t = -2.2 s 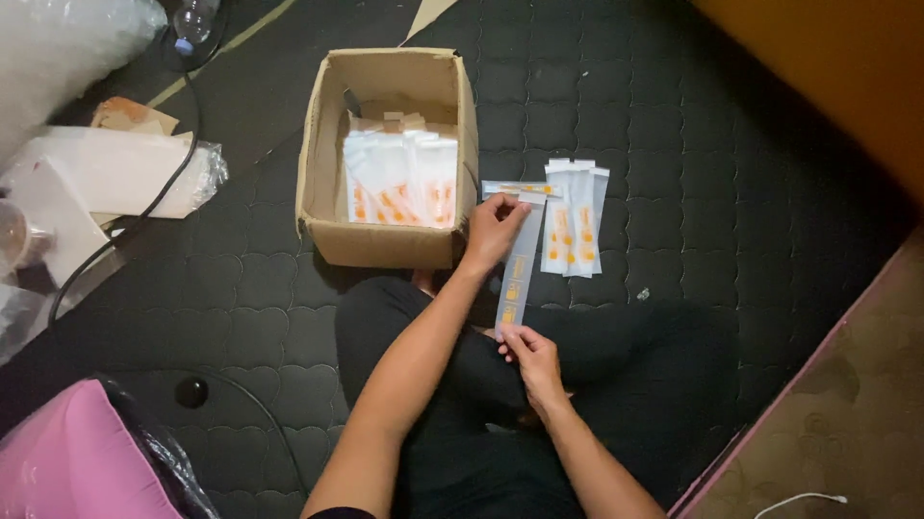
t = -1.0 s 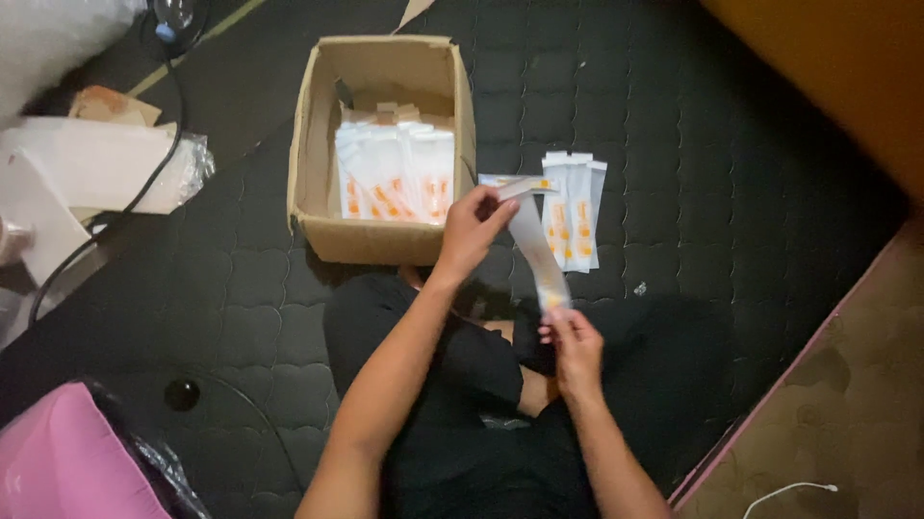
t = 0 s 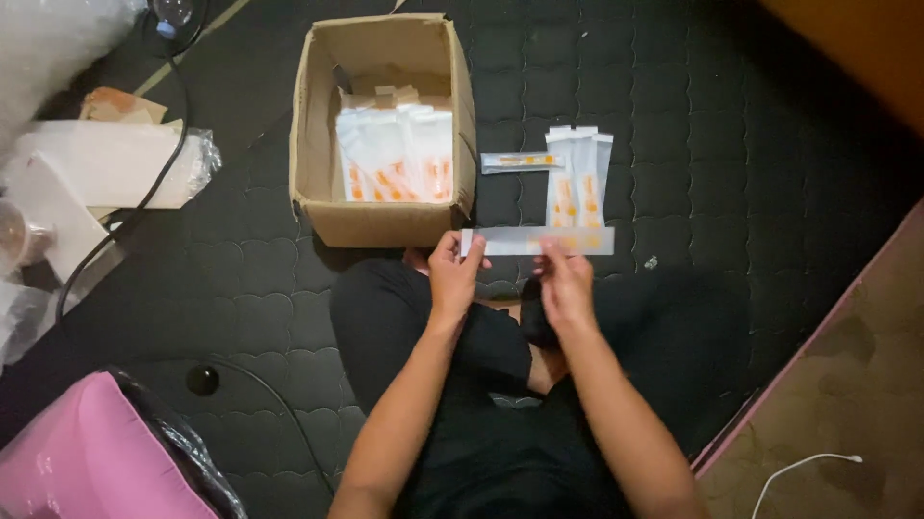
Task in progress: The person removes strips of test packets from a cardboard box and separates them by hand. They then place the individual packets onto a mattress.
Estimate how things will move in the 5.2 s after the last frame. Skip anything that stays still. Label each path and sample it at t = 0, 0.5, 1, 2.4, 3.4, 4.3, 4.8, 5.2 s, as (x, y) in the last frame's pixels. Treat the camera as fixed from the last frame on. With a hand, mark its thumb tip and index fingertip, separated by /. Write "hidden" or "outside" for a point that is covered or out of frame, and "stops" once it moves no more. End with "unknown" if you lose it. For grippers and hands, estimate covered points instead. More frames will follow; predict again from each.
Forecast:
long translucent packet with orange print: (537, 241) (538, 239) (536, 236) (558, 251) (535, 272) (535, 284) (558, 280) (535, 274)
left hand: (483, 241)/(479, 243) (478, 242)/(475, 242) (477, 238)/(474, 239) (560, 227)/(557, 220) (520, 202)/(519, 210) (527, 220)/(523, 225) (534, 224)/(544, 227) (540, 231)/(537, 240)
right hand: (547, 242)/(550, 243) (606, 238)/(610, 239) (605, 234)/(610, 233) (561, 232)/(568, 217) (545, 334)/(537, 329) (531, 353)/(532, 348) (574, 243)/(550, 240) (551, 253)/(535, 252)

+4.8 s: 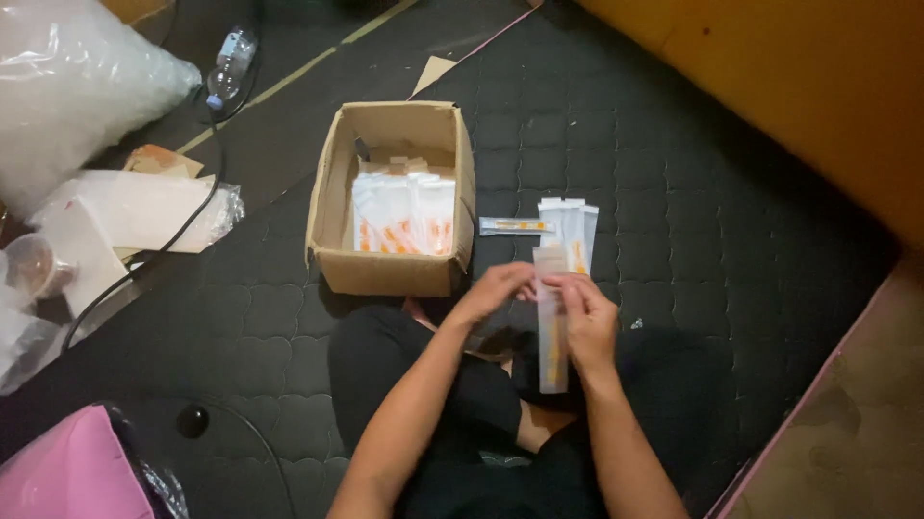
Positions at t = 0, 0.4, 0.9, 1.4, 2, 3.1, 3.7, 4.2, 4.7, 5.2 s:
long translucent packet with orange print: (552, 320) (530, 314) (519, 311) (523, 311) (528, 309) (537, 295) (527, 294) (527, 295) (522, 310) (521, 305)
left hand: (530, 271)/(539, 274) (535, 276)/(533, 284) (525, 255)/(523, 264) (527, 258)/(526, 262) (524, 254)/(526, 260) (483, 293)/(480, 294) (476, 287)/(476, 287) (475, 289)/(475, 287) (501, 310)/(505, 305) (523, 253)/(548, 266)
right hand: (565, 283)/(544, 281) (545, 295)/(530, 294) (523, 368)/(509, 370) (518, 384)/(517, 372) (532, 381)/(559, 360) (561, 288)/(565, 289) (598, 289)/(599, 289) (596, 290)/(597, 289) (517, 323)/(515, 300) (518, 291)/(507, 306)

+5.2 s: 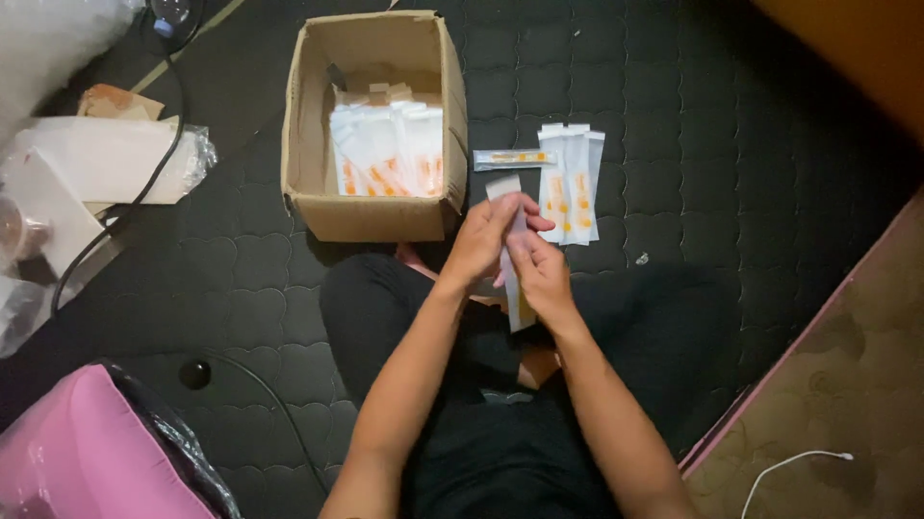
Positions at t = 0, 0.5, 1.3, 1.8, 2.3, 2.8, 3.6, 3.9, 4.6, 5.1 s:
long translucent packet with orange print: (514, 257) (518, 244) (524, 245) (571, 168) (560, 184) (549, 190) hidden hidden hidden hidden
narrow folded packet bundle: (514, 159) (514, 159) (514, 159) (514, 160) (506, 157) (499, 139) (526, 151) (531, 154) stops
stack of white and orange packets: (570, 185) (570, 185) (570, 185) (570, 185) (570, 185) (556, 174) (552, 180) (531, 188) (541, 197) (545, 199)
left hand: (515, 200)/(543, 213) (524, 172)/(542, 179) (524, 181)/(541, 185) (520, 181)/(518, 151) (491, 162)/(493, 157) (481, 160)/(481, 167) (512, 153)/(508, 152) (514, 148)/(514, 151) (515, 155)/(519, 150) (518, 160)/(518, 140)
right hand: (510, 241)/(499, 257) (523, 312)/(505, 298) (527, 263)/(532, 246) (571, 187)/(578, 175) (562, 198)/(569, 187) (559, 199)/(567, 185) (556, 202)/(580, 183) (542, 213)/(565, 194) (542, 220)/(558, 228) (546, 218)/(565, 227)

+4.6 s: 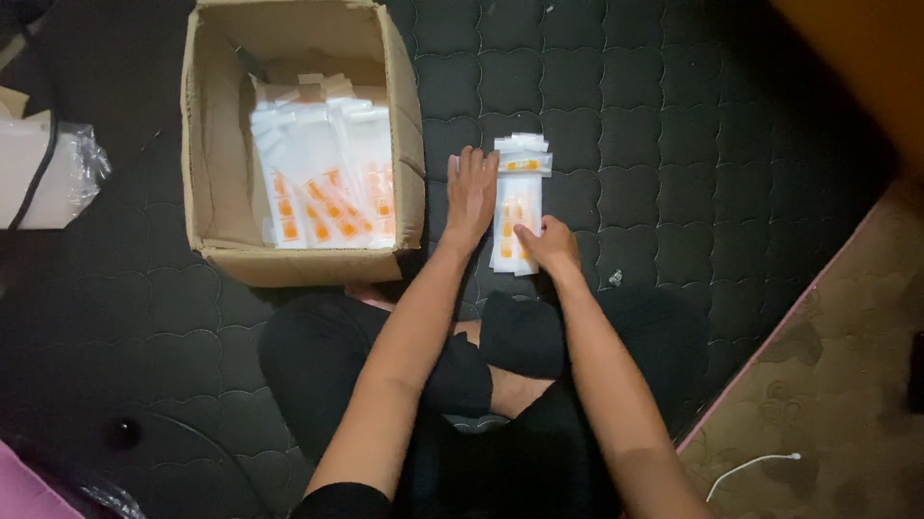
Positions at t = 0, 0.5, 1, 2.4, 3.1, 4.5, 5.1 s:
long translucent packet with orange print: hidden hidden hidden (367, 248) (491, 284) (530, 299) (525, 293)
stack of white and orange packets: (518, 205) (522, 208) (531, 233) stops
left hand: (489, 163)/(494, 156) (492, 166)/(493, 144) (383, 97)/(386, 83) (358, 251)/(355, 246) (430, 285)/(425, 280) (471, 345)/(475, 334) (530, 251)/(527, 248)
right hand: (519, 230)/(536, 235) (523, 230)/(543, 236) (491, 209)/(471, 175) (382, 260)/(382, 254) (571, 290)/(569, 280) (584, 244)/(583, 244) (522, 269)/(525, 266)

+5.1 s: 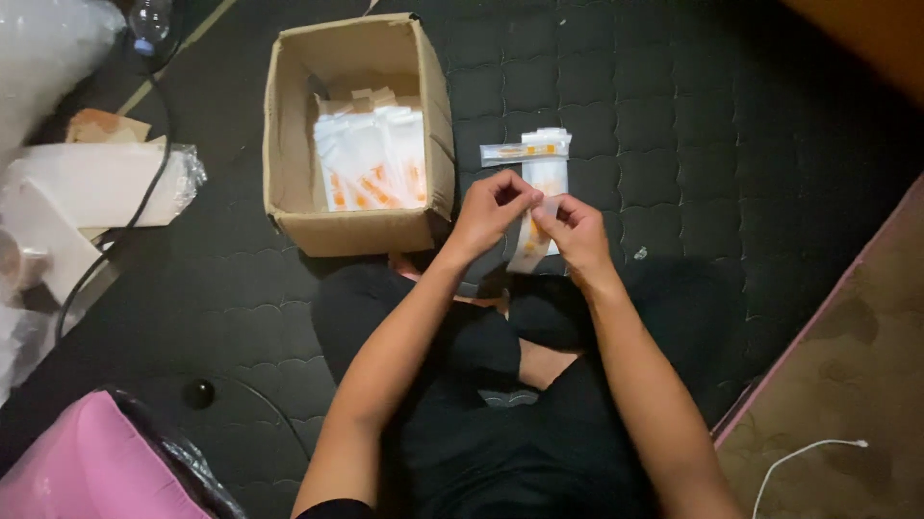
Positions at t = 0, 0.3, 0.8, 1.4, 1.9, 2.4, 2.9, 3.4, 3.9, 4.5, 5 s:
long translucent packet with orange print: (534, 238) (519, 257) (515, 257) (516, 258) (526, 257) (569, 238) (542, 238) (547, 232) (547, 231) (549, 230) (576, 236)
left hand: (535, 198)/(533, 196) (523, 184)/(519, 185) (517, 186)/(515, 187) (518, 186)/(515, 188) (514, 188)/(511, 189) (483, 239)/(486, 235) (484, 244)/(485, 243) (476, 239)/(478, 236) (474, 239)/(476, 237) (476, 239)/(479, 237) (520, 294)/(526, 274)
right hand: (529, 214)/(533, 213) (510, 272)/(515, 276) (504, 307)/(504, 306) (507, 309)/(508, 307) (525, 308)/(524, 304) (608, 260)/(614, 250) (537, 240)/(543, 242) (602, 230)/(605, 233) (599, 227)/(602, 230) (601, 225)/(607, 231) (602, 203)/(603, 201)

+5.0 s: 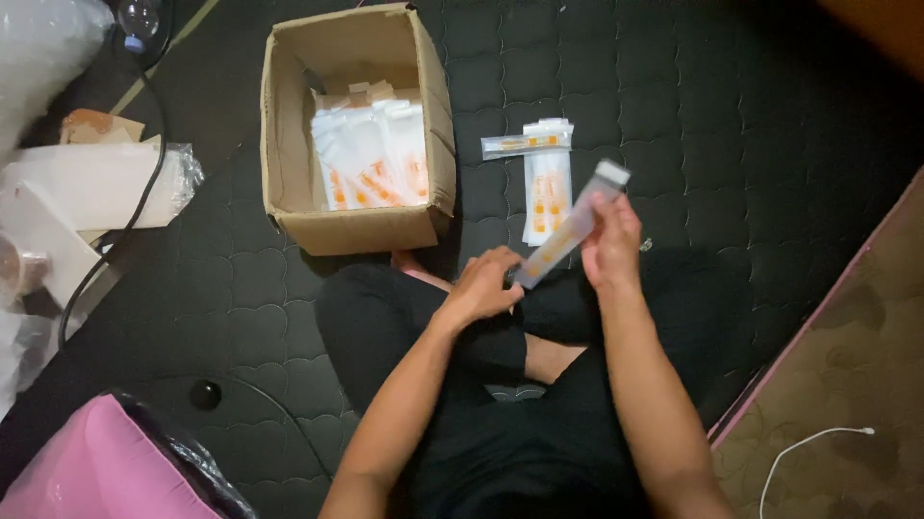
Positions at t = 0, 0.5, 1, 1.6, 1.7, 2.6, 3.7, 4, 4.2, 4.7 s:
long translucent packet with orange print: (572, 228) (523, 241) (514, 238) (510, 233) (511, 234) (509, 242) (503, 241) (506, 248) (509, 253) (511, 255)
left hand: (517, 288)/(522, 267) (519, 200)/(518, 203) (503, 181)/(502, 186) (502, 178)/(504, 181) (503, 178)/(505, 181) (504, 183)/(503, 185) (508, 181)/(506, 190) (505, 178)/(504, 186) (511, 181)/(510, 189) (513, 185)/(512, 193)
right hand: (598, 194)/(599, 192) (521, 229)/(526, 227) (520, 304)/(519, 304) (519, 308)/(515, 299) (518, 309)/(517, 299) (514, 319)/(514, 313) (510, 222)/(505, 216) (512, 280)/(505, 273) (516, 316)/(508, 310) (519, 320)/(513, 313)

